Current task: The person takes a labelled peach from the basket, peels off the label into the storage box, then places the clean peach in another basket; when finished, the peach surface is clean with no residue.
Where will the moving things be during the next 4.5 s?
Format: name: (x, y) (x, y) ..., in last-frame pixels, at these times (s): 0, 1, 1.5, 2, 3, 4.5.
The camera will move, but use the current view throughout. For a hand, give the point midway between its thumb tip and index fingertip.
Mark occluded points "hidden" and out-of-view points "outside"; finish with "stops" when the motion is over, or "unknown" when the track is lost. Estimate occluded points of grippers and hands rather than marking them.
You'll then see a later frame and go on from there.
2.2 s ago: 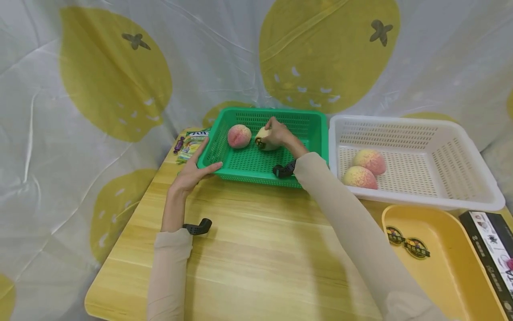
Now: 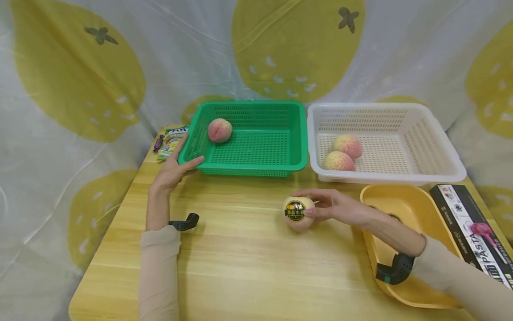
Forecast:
black and gold fruit label: hidden (301, 207) (306, 206) (312, 207) (324, 209) (387, 212)

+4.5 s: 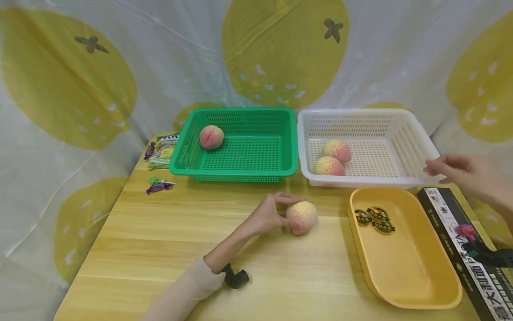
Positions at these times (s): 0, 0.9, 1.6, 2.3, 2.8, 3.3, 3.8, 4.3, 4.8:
pink and yellow peach: (301, 218) (340, 197) (372, 162) (375, 168) (367, 168) stops
left hand: (295, 213) (335, 194) (369, 156) (369, 160) (271, 146) (178, 151) (180, 153) stops
right hand: (420, 168) (426, 141) (425, 141) (426, 141) (424, 141) (397, 135) (280, 140) (217, 133) (205, 131)

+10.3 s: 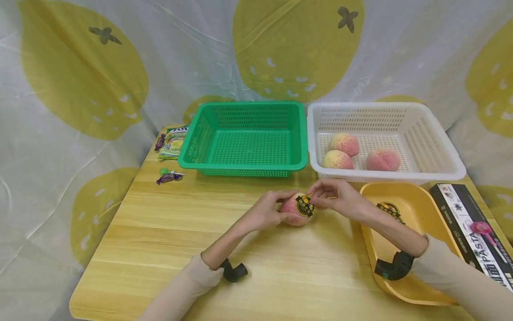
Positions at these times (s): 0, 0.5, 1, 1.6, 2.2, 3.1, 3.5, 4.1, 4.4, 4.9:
pink and yellow peach: (297, 210) (297, 209) (296, 209) (297, 209) (297, 209) (297, 210) (297, 210) (357, 161) (380, 135) (380, 134)
black and gold fruit label: (305, 206) (306, 206) (382, 211) (386, 236) stops
left hand: (291, 205) (291, 204) (292, 205) (292, 204) (292, 204) (293, 206) (294, 206) (354, 157) (380, 126) (379, 126)
right hand: (306, 199) (309, 198) (379, 201) (379, 227) (377, 227) (432, 141) (437, 130) (439, 135) stops

